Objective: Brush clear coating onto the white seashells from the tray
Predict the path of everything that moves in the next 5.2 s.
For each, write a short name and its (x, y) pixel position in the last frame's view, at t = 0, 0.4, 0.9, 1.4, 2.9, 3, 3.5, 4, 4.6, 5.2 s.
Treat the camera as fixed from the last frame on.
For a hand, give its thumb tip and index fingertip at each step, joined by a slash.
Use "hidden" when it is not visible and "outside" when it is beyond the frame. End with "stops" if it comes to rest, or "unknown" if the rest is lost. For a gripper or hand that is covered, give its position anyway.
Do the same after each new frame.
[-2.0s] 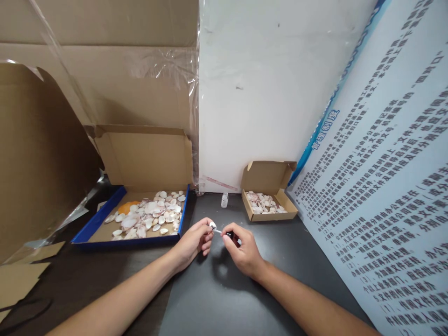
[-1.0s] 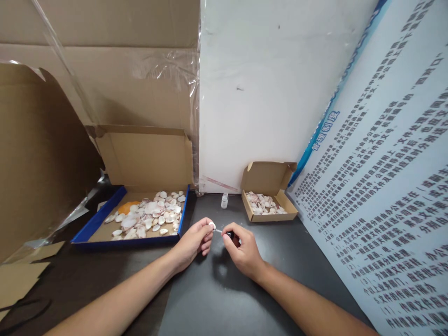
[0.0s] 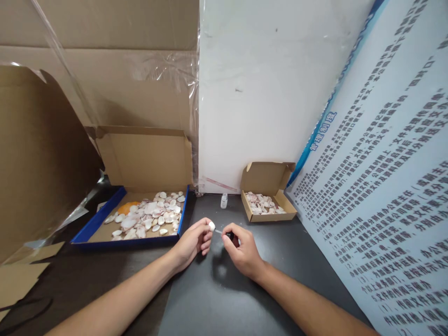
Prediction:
right hand: (224, 236)/(222, 240) (224, 236)/(223, 240) (227, 243)/(221, 244) (230, 239)/(225, 240) (233, 233)/(231, 230) (230, 234)/(232, 232) (231, 236)/(231, 232) (229, 238)/(229, 234) (231, 235)/(231, 231) (231, 234)/(232, 230)

